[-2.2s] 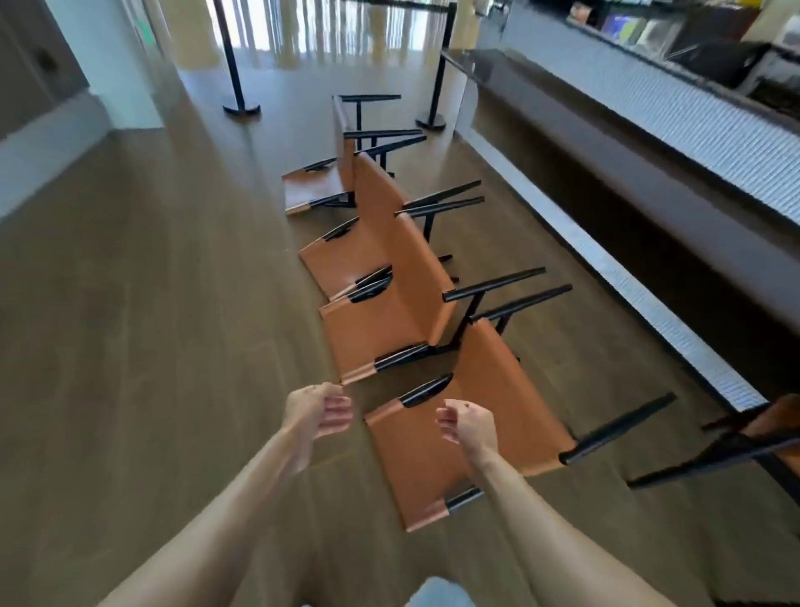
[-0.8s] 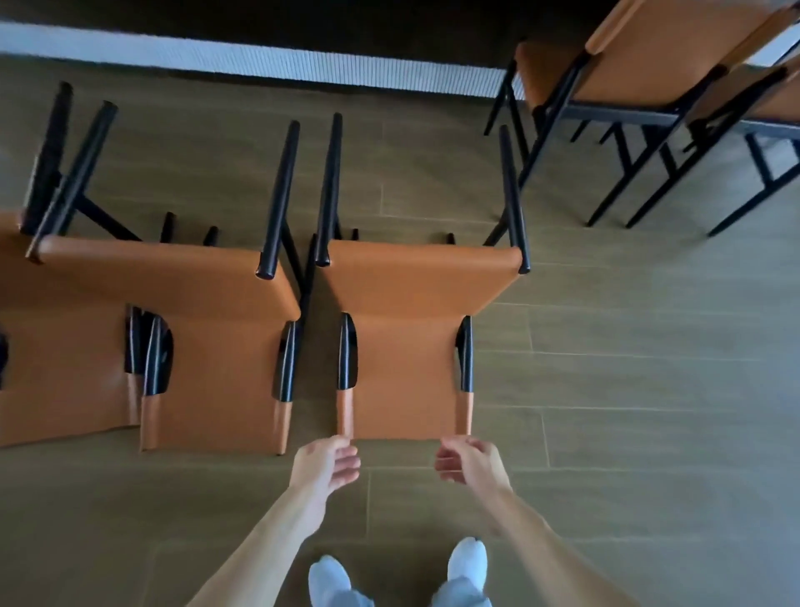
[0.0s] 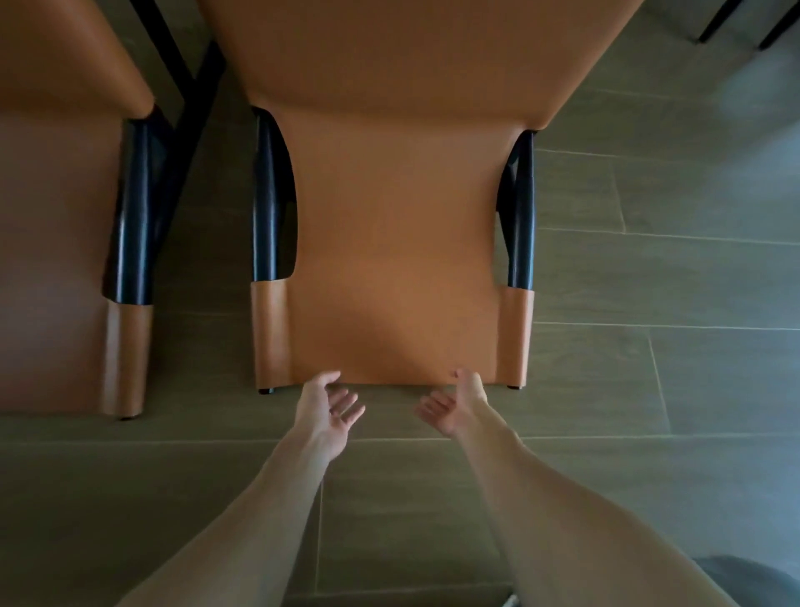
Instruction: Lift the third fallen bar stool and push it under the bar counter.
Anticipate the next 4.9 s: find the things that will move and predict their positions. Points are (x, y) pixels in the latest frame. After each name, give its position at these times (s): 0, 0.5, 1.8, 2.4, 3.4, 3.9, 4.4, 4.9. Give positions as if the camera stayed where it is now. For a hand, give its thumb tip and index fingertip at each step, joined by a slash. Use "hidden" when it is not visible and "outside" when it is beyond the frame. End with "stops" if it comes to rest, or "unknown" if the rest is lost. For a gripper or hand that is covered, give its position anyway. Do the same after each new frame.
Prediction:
tan leather bar stool with black legs: (400, 138) (400, 121) outside outside outside outside outside outside
right hand: (439, 370)/(438, 380) (457, 365)/(446, 382) unknown

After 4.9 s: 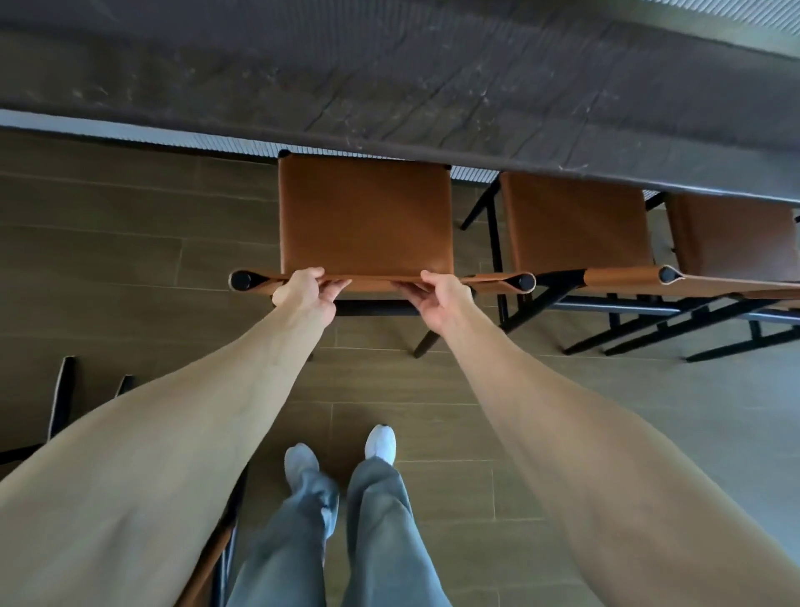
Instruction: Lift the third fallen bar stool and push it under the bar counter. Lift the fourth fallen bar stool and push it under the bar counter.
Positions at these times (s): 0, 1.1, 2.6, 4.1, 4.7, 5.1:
tan leather bar stool with black legs: (368, 244) (371, 234) (340, 272) stops
left hand: (329, 278)/(318, 271) (330, 267)/(323, 259) outside outside outside outside
right hand: (417, 279)/(423, 270) (441, 276)/(448, 267) outside outside outside outside

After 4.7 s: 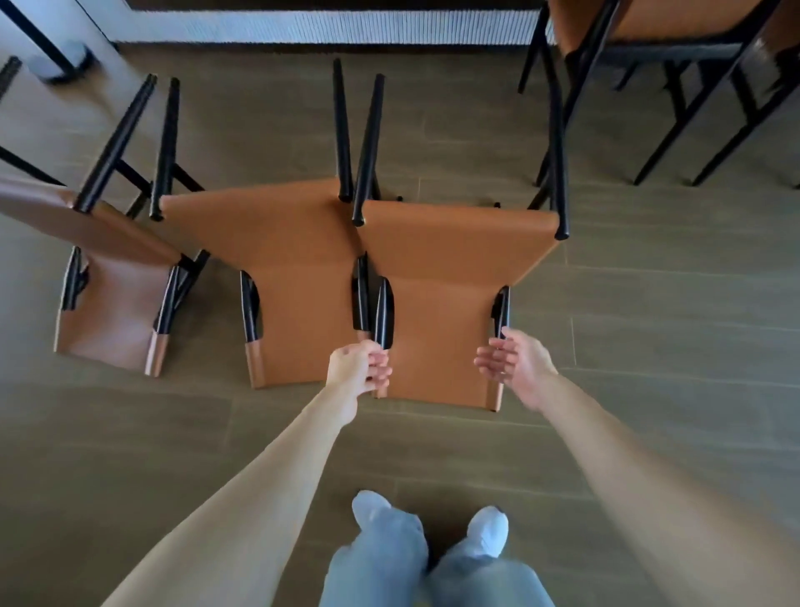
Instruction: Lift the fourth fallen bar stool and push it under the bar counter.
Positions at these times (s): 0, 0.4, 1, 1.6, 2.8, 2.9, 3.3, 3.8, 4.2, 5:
tan leather bar stool with black legs: (444, 283) (444, 283) (442, 293) (452, 264) (480, 52) (481, 45) (474, 36) (475, 31) (482, 31) (482, 31)
left hand: (377, 350)/(383, 354) (400, 382)/(402, 387) (416, 388)/(414, 394) (430, 375)/(429, 382) (461, 23)/(455, 25) (464, 11)/(458, 12) (463, 0)/outside outside/(458, 2) outside outside/(442, 1)
right hand: (501, 333)/(490, 345) (462, 378)/(456, 389) (461, 393)/(451, 396) (488, 390)/(488, 391) (536, 31)/(532, 32) (536, 20)/(532, 22) (540, 18)/(533, 19) outside/(534, 14) outside/(569, 6) outside/(551, 2)

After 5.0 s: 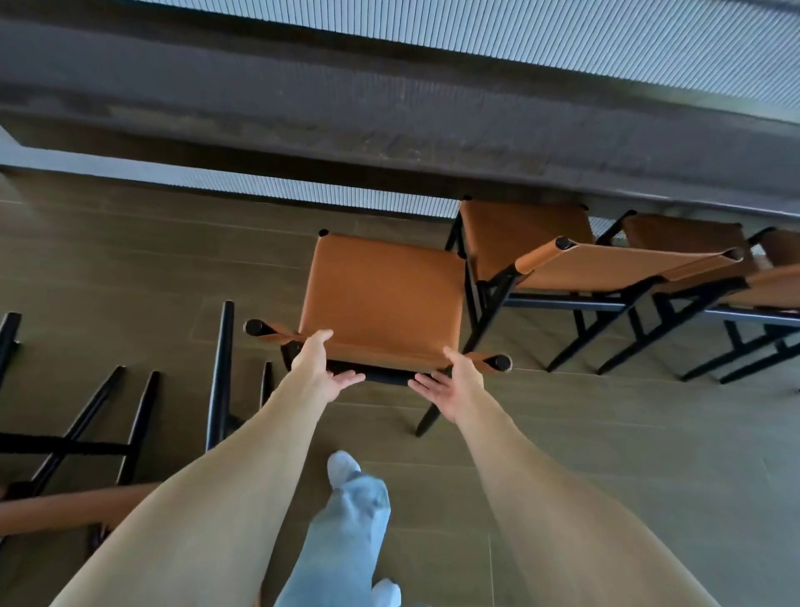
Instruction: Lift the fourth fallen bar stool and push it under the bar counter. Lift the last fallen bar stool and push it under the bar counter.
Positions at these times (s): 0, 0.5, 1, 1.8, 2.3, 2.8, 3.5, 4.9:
tan leather bar stool with black legs: (381, 319) (385, 253) (384, 289) (370, 279) (366, 233) (365, 225) (331, 245) (331, 245)
left hand: (339, 335)/(323, 351) (328, 239)/(327, 239) (328, 310)/(323, 313) (318, 299)/(316, 299) (313, 230)/(316, 228) (313, 222)/(317, 223) (280, 190)/(288, 200) unknown
right hand: (432, 355)/(440, 362) (443, 260)/(452, 253) (436, 325)/(439, 322) (431, 305)/(434, 302) (419, 244)/(421, 242) (415, 230)/(418, 230) (382, 198)/(369, 215) outside

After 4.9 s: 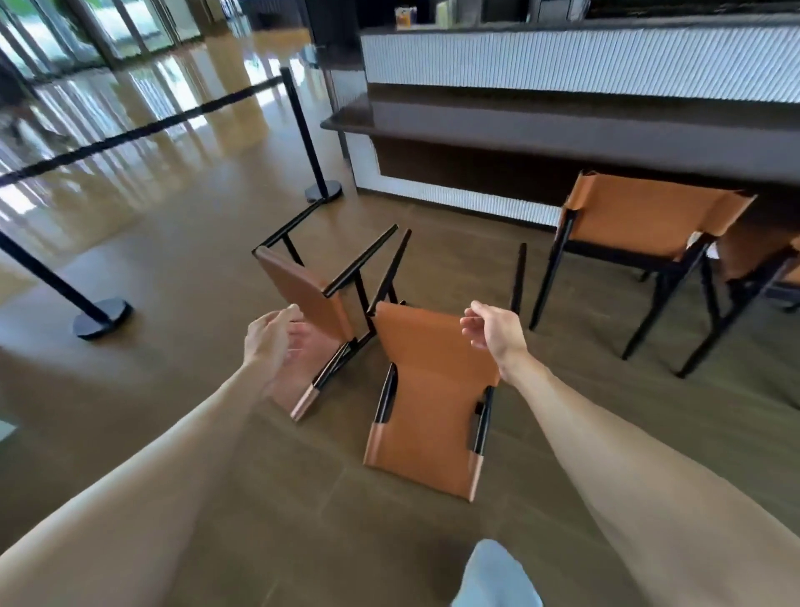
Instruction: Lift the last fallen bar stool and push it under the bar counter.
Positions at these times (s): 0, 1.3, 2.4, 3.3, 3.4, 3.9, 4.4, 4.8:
tan leather bar stool with black legs: (435, 379) (435, 379) (438, 316) (461, 213) (463, 205) (469, 182) (469, 170) (469, 170)
left hand: (296, 309)/(304, 321) (383, 462)/(384, 472) (384, 344)/(385, 351) (421, 203)/(424, 201) (428, 189)/(431, 189) (438, 181)/(445, 184) (432, 161)/(435, 179) (429, 127)/(435, 139)
right hand: (474, 307)/(462, 322) (427, 486)/(424, 492) (457, 365)/(456, 371) (494, 211)/(490, 213) (499, 197)/(494, 200) (504, 185)/(501, 186) (501, 158)/(491, 177) (492, 122)/(482, 139)

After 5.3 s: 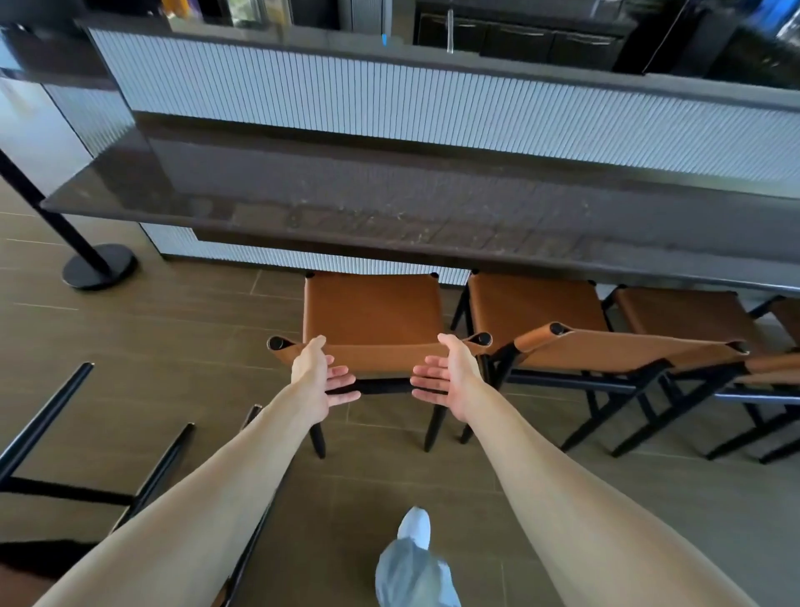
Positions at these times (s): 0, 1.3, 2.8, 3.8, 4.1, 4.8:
tan leather bar stool with black legs: (372, 328) (377, 298) (374, 318) stops
left hand: (325, 342)/(338, 361) (327, 307)/(330, 308) (353, 203)/(369, 221) outside outside outside
right hand: (437, 339)/(423, 360) (436, 326)/(445, 320) (423, 215)/(406, 228) outside outside outside

